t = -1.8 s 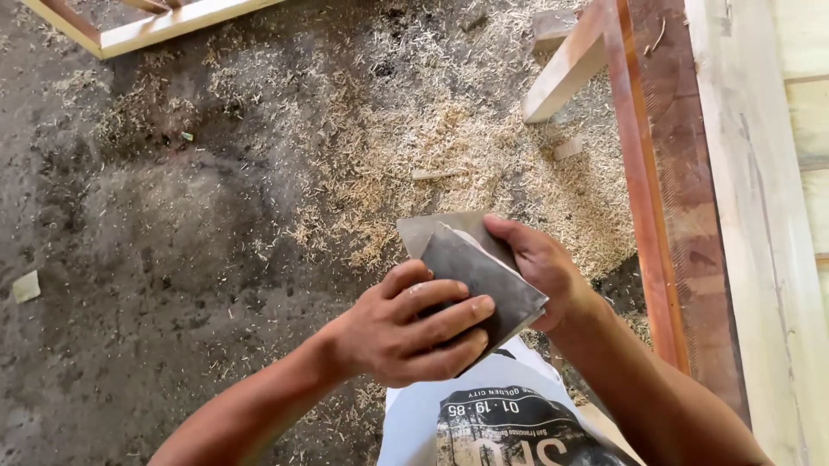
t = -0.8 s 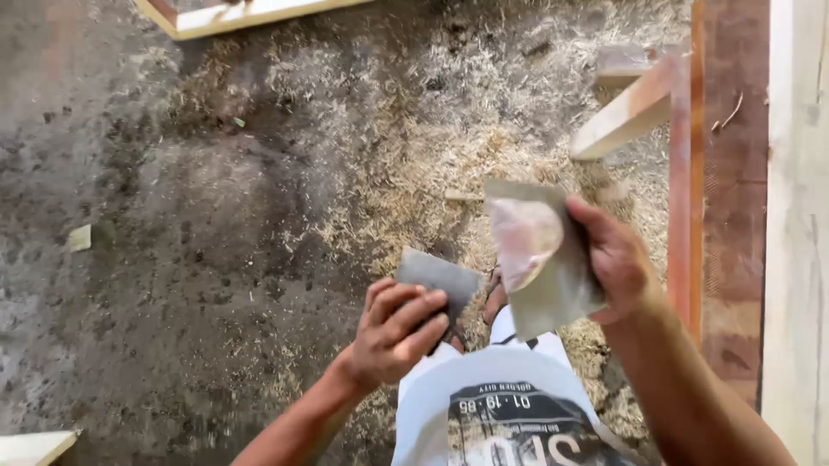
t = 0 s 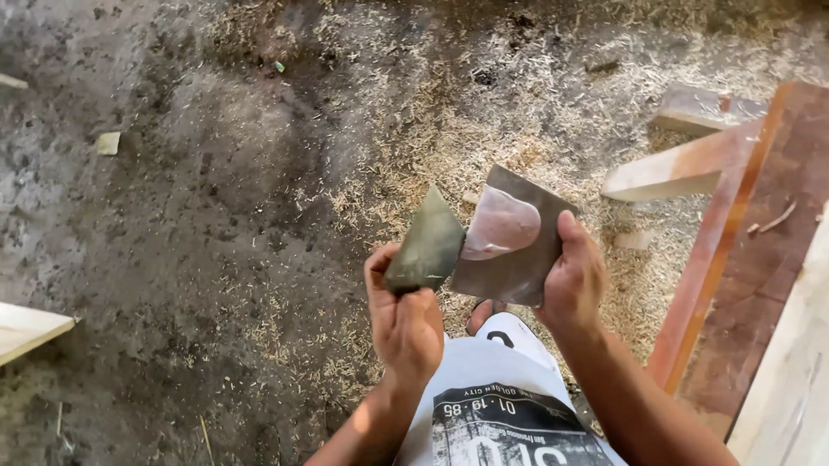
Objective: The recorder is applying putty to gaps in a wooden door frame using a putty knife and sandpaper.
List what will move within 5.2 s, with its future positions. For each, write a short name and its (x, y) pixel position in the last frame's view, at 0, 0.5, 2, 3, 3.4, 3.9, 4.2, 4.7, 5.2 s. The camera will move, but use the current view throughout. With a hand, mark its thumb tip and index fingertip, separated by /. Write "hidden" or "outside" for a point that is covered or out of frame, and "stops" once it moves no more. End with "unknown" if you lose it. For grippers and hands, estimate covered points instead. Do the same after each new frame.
dark metal putty scraper: (425, 249) (379, 241) (163, 178) (207, 126) (218, 127) (239, 138) (202, 128) (222, 146) (207, 137)
metal scraper plate with pink putty: (513, 238) (447, 214) (243, 141) (264, 128) (255, 135) (255, 141) (249, 135) (250, 146) (257, 152)
left hand: (420, 293)/(401, 257) (388, 291)/(388, 264) (181, 213)/(150, 159) (234, 134)/(207, 107) (244, 148)/(209, 117) (254, 155)/(238, 139) (227, 143)/(199, 121) (241, 160)/(222, 147) (238, 148)/(204, 130)
right hand: (570, 219)/(534, 216) (498, 187)/(472, 185) (273, 88)/(245, 104) (293, 121)/(290, 88) (274, 78)/(252, 101) (272, 88)/(248, 110) (261, 86)/(238, 111) (269, 102)/(245, 126) (275, 107)/(254, 130)

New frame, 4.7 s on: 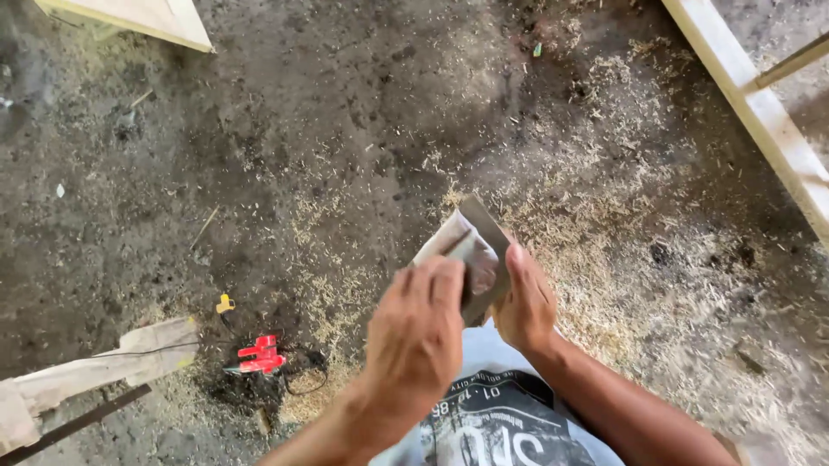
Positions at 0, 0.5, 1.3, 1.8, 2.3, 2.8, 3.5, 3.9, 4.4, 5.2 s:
dark metal putty scraper: (456, 269) (455, 252) (463, 257) (461, 256) (454, 266) (472, 291) (406, 247) (403, 216) (438, 241) (423, 209)
metal scraper plate with pink putty: (469, 254) (466, 241) (470, 251) (478, 260) (480, 255) (491, 240) (513, 253) (510, 266) (504, 270) (511, 249)
left hand: (456, 297)/(455, 270) (464, 285)/(459, 249) (454, 299)/(459, 255) (457, 297)/(458, 245) (445, 291)/(462, 245) (463, 336)/(475, 300) (408, 271)/(401, 250) (382, 225)/(394, 187) (419, 242)/(428, 212) (406, 218)/(413, 183)
right hand: (520, 251)/(482, 231) (517, 235)/(482, 219) (526, 241)/(488, 217) (533, 245)/(493, 223) (538, 227)/(496, 211) (547, 206)/(515, 211) (565, 184)/(528, 207) (537, 191)/(509, 212) (501, 198)/(516, 215) (517, 189)/(501, 204)

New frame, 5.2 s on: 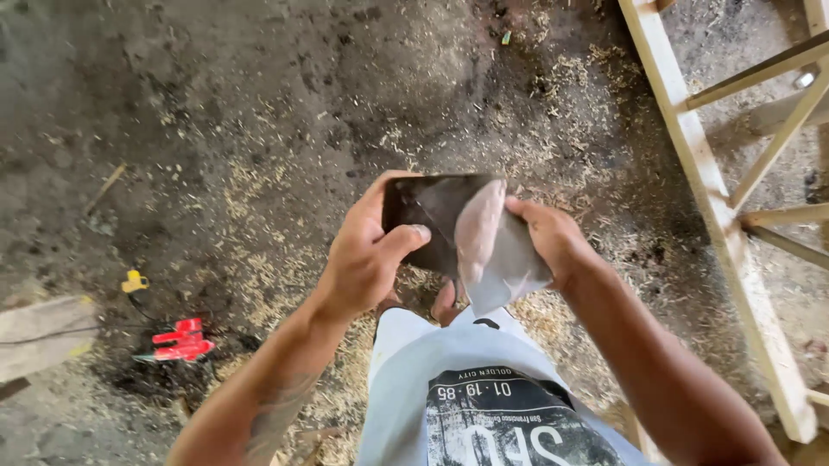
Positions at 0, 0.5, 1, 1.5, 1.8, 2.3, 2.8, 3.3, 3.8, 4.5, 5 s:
dark metal putty scraper: (440, 223) (512, 280) (438, 268) (440, 305) (427, 298) (466, 309) (464, 258) (481, 264) (475, 260) (474, 245) (470, 242)
metal scraper plate with pink putty: (503, 259) (499, 234) (514, 246) (506, 219) (495, 225) (492, 216) (487, 227) (482, 238) (473, 251) stops
left hand: (421, 232)/(430, 192) (490, 310)/(500, 314) (444, 298)/(445, 298) (417, 325)/(430, 281) (406, 306)/(414, 267) (446, 312)/(458, 275) (464, 290)/(480, 253) (473, 303)/(482, 251) (471, 303)/(477, 250) (470, 293)/(473, 237) (471, 285)/(472, 240)
right hand: (516, 199)/(494, 212) (535, 194)/(506, 210) (559, 188)/(533, 199) (575, 187)/(536, 196) (557, 199)/(520, 207) (552, 197)/(524, 200) (547, 205)/(497, 198) (543, 232)/(505, 228) (532, 249)/(509, 261) (533, 254)/(512, 264) (527, 254)/(501, 262)

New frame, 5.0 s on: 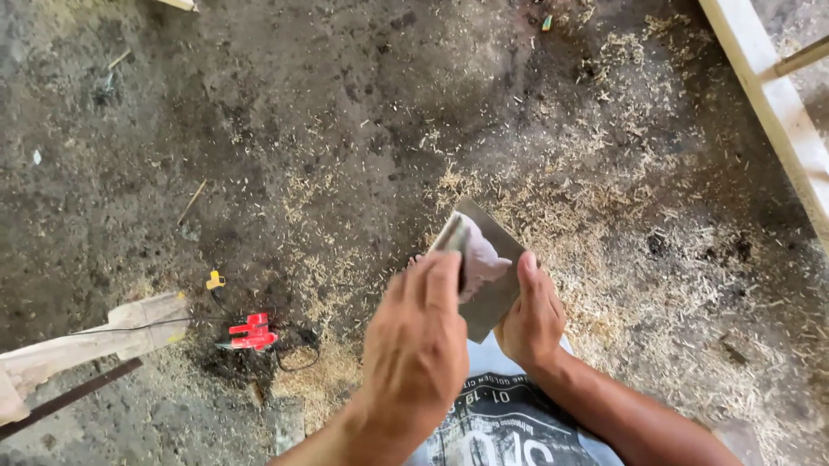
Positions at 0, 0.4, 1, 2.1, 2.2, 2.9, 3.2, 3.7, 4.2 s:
dark metal putty scraper: (448, 256) (446, 258) (415, 259) outside outside outside outside outside outside
metal scraper plate with pink putty: (477, 267) (474, 264) (465, 233) outside outside outside outside outside outside
left hand: (452, 299)/(448, 255) (446, 307)/(444, 253) (382, 292)/(415, 246) outside outside outside outside outside outside
right hand: (536, 264)/(508, 273) (533, 257)/(498, 259) (521, 186)/(474, 197) outside outside outside outside outside outside

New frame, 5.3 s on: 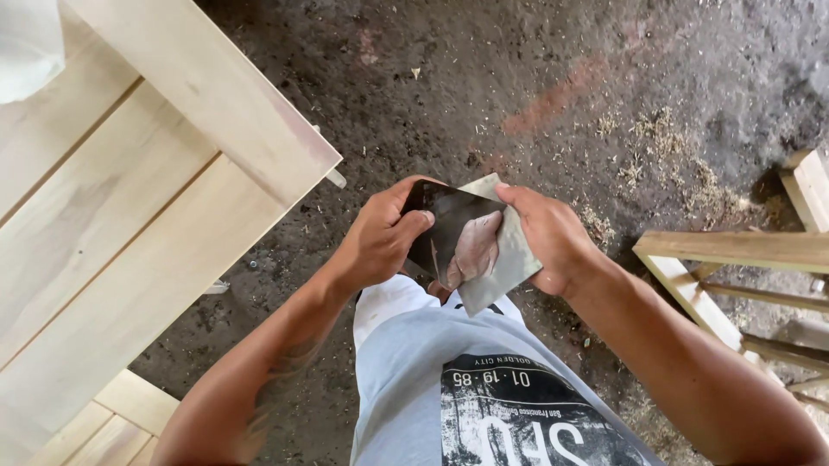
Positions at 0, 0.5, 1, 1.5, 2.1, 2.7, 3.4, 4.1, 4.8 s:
dark metal putty scraper: (451, 230) (522, 255) (638, 212) (791, 336) (669, 284) (646, 238) (762, 338) outside outside
metal scraper plate with pink putty: (495, 246) (539, 217) (599, 265) (688, 241) (705, 268) (743, 300) (722, 294) (771, 411) outside
left hand: (426, 212)/(445, 196) (505, 236)/(521, 221) (597, 232)/(630, 190) (737, 379)/(816, 392) (646, 321)/(689, 319) (625, 248)/(644, 193) (730, 364)/(793, 354) outside outside
right hand: (501, 184)/(471, 209) (567, 181)/(544, 193) (630, 224)/(595, 229) (744, 236)/(700, 238) (787, 241)/(731, 230) (818, 302)/(769, 267) (752, 350)/(739, 299) (776, 465)/(772, 417) outside

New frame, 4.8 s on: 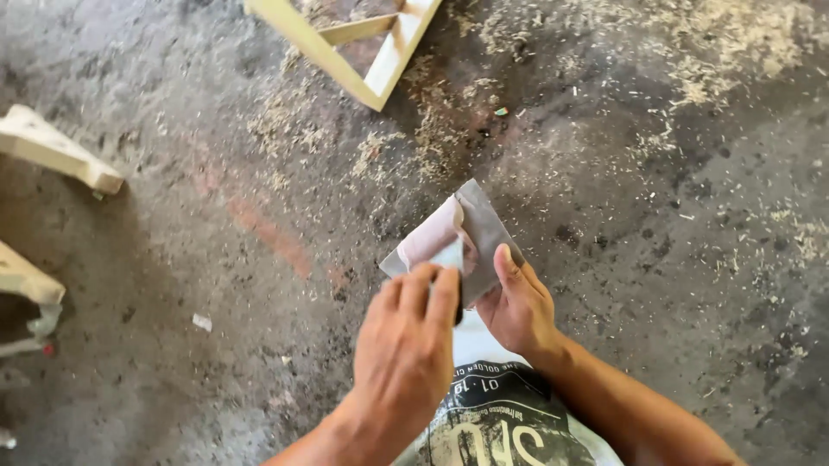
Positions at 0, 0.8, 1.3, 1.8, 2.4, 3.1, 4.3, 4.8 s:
dark metal putty scraper: (440, 277) outside outside outside outside outside outside outside
metal scraper plate with pink putty: (453, 243) (559, 39) outside outside outside outside outside outside
left hand: (442, 324)/(451, 274) (564, 12)/outside outside outside outside outside outside outside
right hand: (510, 251)/(472, 241) (612, 57)/(587, 35) outside outside outside outside outside outside

